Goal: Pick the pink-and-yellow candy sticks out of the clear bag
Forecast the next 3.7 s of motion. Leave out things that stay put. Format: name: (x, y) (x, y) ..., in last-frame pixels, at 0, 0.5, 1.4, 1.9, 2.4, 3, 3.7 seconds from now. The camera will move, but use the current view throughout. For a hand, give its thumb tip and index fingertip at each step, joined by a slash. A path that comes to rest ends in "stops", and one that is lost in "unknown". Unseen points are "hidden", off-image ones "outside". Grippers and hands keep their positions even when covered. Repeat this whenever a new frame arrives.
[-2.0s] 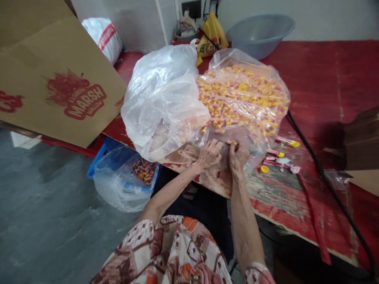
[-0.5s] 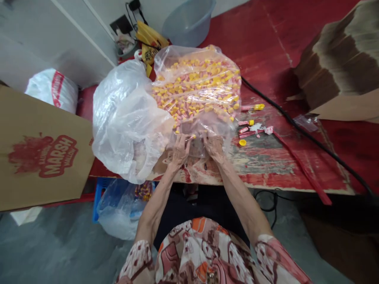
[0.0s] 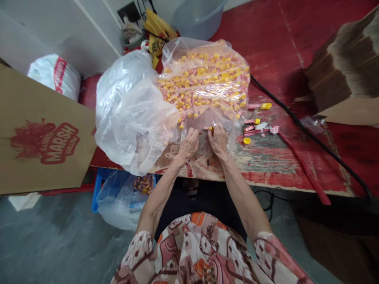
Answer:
pink-and-yellow candy stick: (208, 129) (217, 128) (210, 130) (211, 130) (205, 131) (209, 131) (194, 139)
left hand: (195, 138)/(201, 136) (193, 140)/(197, 134) (143, 153)/(145, 150) (144, 130)/(144, 130) unknown
right hand: (210, 129)/(208, 130) (213, 125)/(210, 131) (211, 130)/(209, 131) (208, 129)/(206, 128) (207, 133)/(204, 130) (204, 129)/(204, 130) (193, 136)/(195, 138)

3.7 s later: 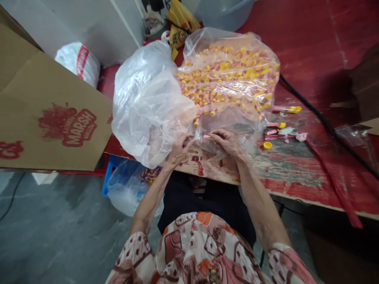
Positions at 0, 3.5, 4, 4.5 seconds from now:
pink-and-yellow candy stick: hidden hidden (222, 126) (214, 132)
right hand: (209, 133)/(209, 136) (214, 132)/(210, 123) (217, 125)/(220, 127) (213, 130)/(213, 134)

